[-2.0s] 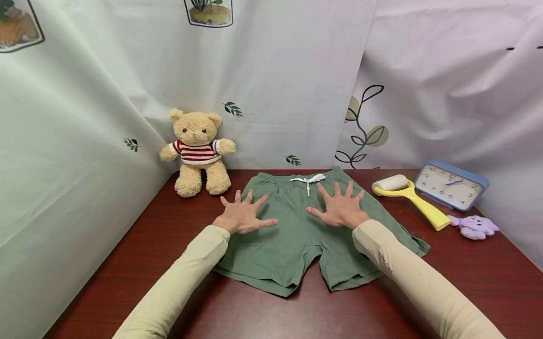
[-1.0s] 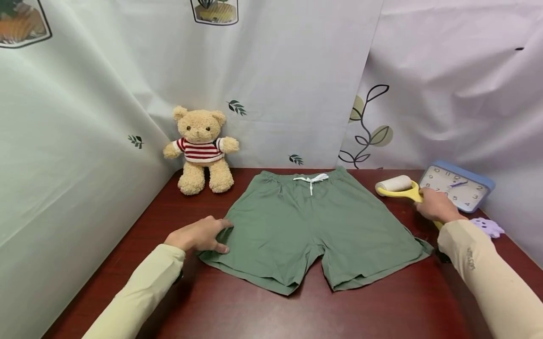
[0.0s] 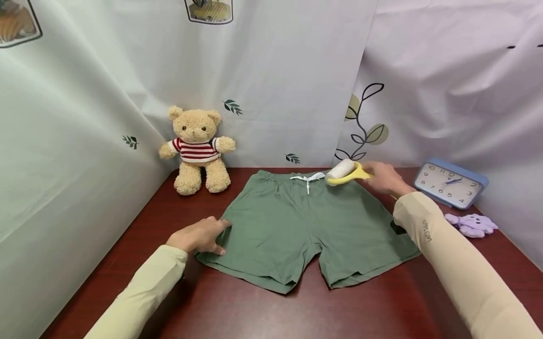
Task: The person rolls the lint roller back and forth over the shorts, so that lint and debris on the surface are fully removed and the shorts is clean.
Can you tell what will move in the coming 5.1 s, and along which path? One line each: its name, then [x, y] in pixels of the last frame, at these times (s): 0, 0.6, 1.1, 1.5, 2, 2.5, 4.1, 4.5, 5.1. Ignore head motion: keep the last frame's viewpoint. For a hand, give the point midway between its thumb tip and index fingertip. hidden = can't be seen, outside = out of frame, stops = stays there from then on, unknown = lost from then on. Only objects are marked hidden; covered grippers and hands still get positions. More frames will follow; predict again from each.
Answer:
yellow lint roller: [358, 173] [313, 175] [285, 183] [280, 185] [274, 186] [292, 181] [391, 179] [352, 179] [287, 179]
right hand: [362, 175] [316, 177] [286, 183] [277, 185] [271, 186] [289, 181] [393, 178] unknown

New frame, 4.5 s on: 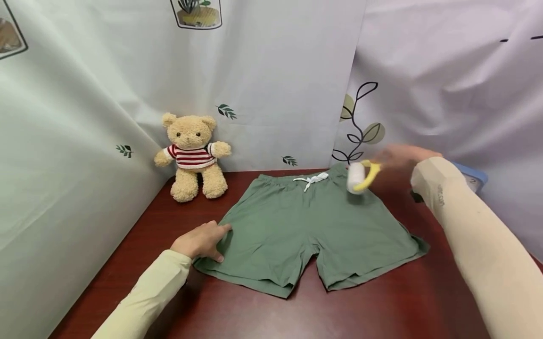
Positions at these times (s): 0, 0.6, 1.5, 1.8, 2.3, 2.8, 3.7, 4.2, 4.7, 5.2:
yellow lint roller: [348, 180] [282, 182] [282, 197] [305, 196] [325, 195] [352, 193] [398, 192] [340, 174] [256, 208] [260, 213]

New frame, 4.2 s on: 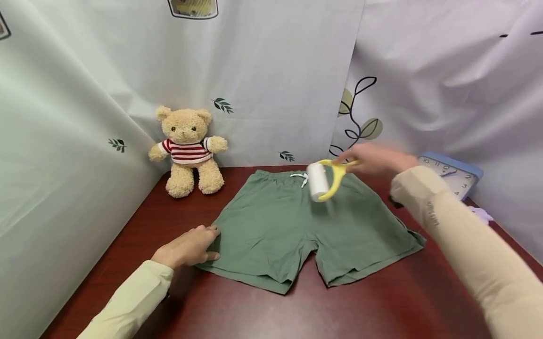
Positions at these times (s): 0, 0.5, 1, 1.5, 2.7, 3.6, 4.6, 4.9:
yellow lint roller: [339, 170] [253, 204] [258, 209] [293, 208] [397, 197] [389, 188] [246, 220] [253, 220]
right hand: [335, 171] [250, 204] [254, 209] [290, 207] [394, 198] [385, 188] [241, 222] [249, 222]

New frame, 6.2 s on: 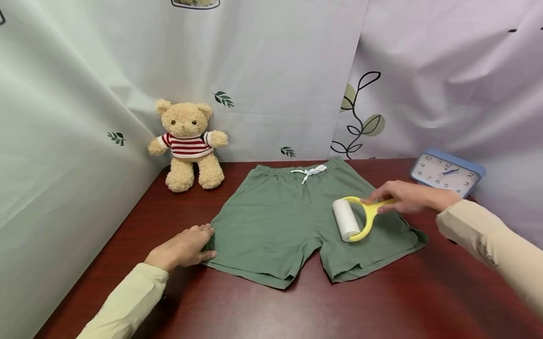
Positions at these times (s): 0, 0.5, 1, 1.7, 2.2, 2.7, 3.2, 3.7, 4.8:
yellow lint roller: [371, 210] [427, 208] [420, 199] [260, 232] [252, 239] [296, 239] [344, 232] [388, 228] [438, 198]
right hand: [368, 210] [423, 209] [416, 199] [257, 232] [246, 241] [291, 238] [341, 232] [383, 228] [442, 202]

